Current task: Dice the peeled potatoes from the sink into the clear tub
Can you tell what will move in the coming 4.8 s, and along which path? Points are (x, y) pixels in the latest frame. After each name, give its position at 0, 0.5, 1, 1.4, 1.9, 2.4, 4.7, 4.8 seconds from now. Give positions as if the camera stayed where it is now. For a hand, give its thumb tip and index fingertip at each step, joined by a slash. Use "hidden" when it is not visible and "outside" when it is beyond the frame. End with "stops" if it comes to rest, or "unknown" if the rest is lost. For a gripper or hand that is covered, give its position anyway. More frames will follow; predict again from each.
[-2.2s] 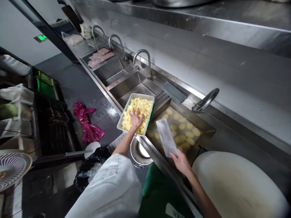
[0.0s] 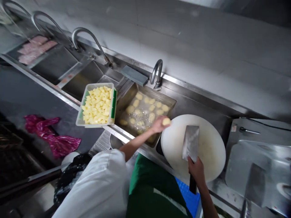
cleaver with dark handle: (191, 147) (191, 160) (192, 165) (190, 160) (185, 144) (183, 150) (189, 158) (188, 154)
peeled potato: (166, 122) (182, 145) (178, 144) (178, 143) (178, 140) hidden (191, 147) (191, 142)
left hand: (169, 126)/(168, 119) (183, 152)/(185, 148) (181, 150)/(183, 149) (182, 149)/(184, 148) (181, 141)/(183, 139) (194, 142)/(192, 141) (196, 143)/(196, 143) (192, 134)/(191, 135)
right hand: (189, 156)/(189, 159) (196, 176)/(196, 178) (202, 189)/(202, 190) (197, 179)/(198, 181) (190, 161)/(189, 162) (187, 159)/(186, 160) (194, 174)/(190, 174) (193, 174)/(190, 174)

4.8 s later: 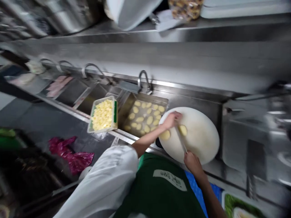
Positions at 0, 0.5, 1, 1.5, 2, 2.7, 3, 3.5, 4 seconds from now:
cleaver with dark handle: (181, 140) (183, 139) (179, 148) (178, 145) (186, 152) (181, 148) (178, 148) (175, 148) (171, 148)
peeled potato half: (165, 134) (175, 137) (173, 140) (172, 140) (174, 139) (174, 143) (172, 143) (174, 142) (188, 139)
left hand: (178, 120)/(179, 121) (173, 139)/(177, 138) (173, 140)/(175, 140) (172, 140)/(173, 141) (172, 143)/(176, 137) (171, 145)/(171, 144) (171, 145)/(171, 144) (170, 146)/(171, 146) (183, 121)/(184, 120)
right hand: (186, 155)/(185, 157) (189, 152)/(188, 152) (186, 167)/(185, 169) (184, 162)/(184, 164) (193, 172)/(192, 172) (188, 167)/(188, 169) (184, 166)/(184, 168) (181, 166)/(182, 168) (179, 165)/(180, 167)

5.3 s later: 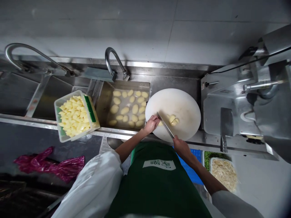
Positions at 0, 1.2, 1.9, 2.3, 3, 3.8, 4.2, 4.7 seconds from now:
cleaver with dark handle: (166, 126) (170, 122) (186, 132) (172, 132) (167, 127) (159, 121) (154, 120) (180, 121)
peeled potato: (159, 122) (158, 121) (160, 121) (160, 124) (161, 128) (160, 129) (161, 127) (161, 126)
left hand: (159, 121)/(160, 122) (154, 117)/(155, 117) (162, 118)/(162, 117) (160, 127)/(160, 123) (159, 133)/(159, 130) (159, 133)/(159, 131) (159, 134)/(160, 132) (162, 131)/(160, 122)
right hand: (174, 142)/(174, 141) (178, 137)/(178, 137) (189, 151)/(188, 152) (178, 149)/(177, 150) (174, 141)/(175, 142) (166, 134)/(167, 135) (162, 135)/(162, 134) (182, 130)/(185, 133)

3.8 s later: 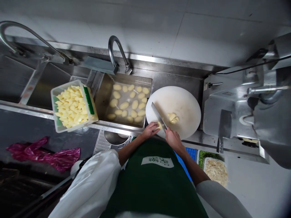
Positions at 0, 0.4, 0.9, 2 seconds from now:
cleaver with dark handle: (160, 118) (155, 117) (181, 119) (180, 125)
peeled potato: (160, 125) (161, 123) (161, 123) (178, 119)
left hand: (159, 130)/(159, 128) (159, 131)/(160, 129) (162, 128)/(160, 119) (182, 126)/(184, 116)
right hand: (166, 131)/(166, 132) (161, 132)/(161, 131) (182, 128)/(185, 131) (176, 133)/(177, 137)

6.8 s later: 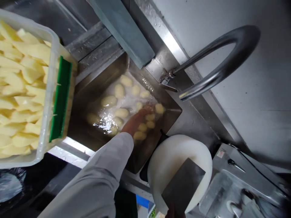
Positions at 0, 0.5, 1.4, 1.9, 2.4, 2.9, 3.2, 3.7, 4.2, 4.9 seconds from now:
cleaver with dark handle: hidden (182, 187) (186, 201) (186, 208) (178, 191) (179, 199) (182, 205) (183, 207) (178, 216) (186, 193)
peeled potato: hidden (155, 132) (187, 194) (186, 193) (182, 189) (182, 186) (181, 183) (183, 189) (183, 188) (185, 176)

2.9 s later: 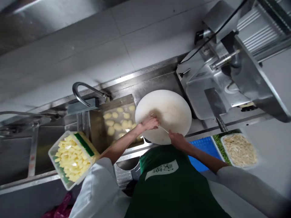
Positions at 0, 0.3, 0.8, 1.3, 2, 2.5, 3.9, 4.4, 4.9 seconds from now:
cleaver with dark handle: (163, 129) (163, 130) (169, 130) (185, 138) (165, 122) (169, 125) (157, 138) (159, 137) (171, 130)
peeled potato: (155, 122) (155, 122) (159, 123) (155, 123) (151, 117) (151, 127) (148, 133) (148, 131) (150, 129)
left hand: (158, 128)/(158, 126) (157, 127)/(157, 126) (160, 129)/(162, 128) (158, 125)/(158, 122) (153, 122)/(149, 115) (154, 128)/(149, 124) (148, 133)/(151, 132) (148, 134)/(150, 132) (144, 131)/(146, 126)
right hand: (173, 137)/(170, 133) (173, 136)/(169, 132) (178, 139)/(174, 135) (200, 154)/(200, 153) (175, 134)/(176, 135) (178, 136)/(180, 136) (171, 152)/(172, 153) (173, 149)/(173, 150) (184, 146)/(184, 147)

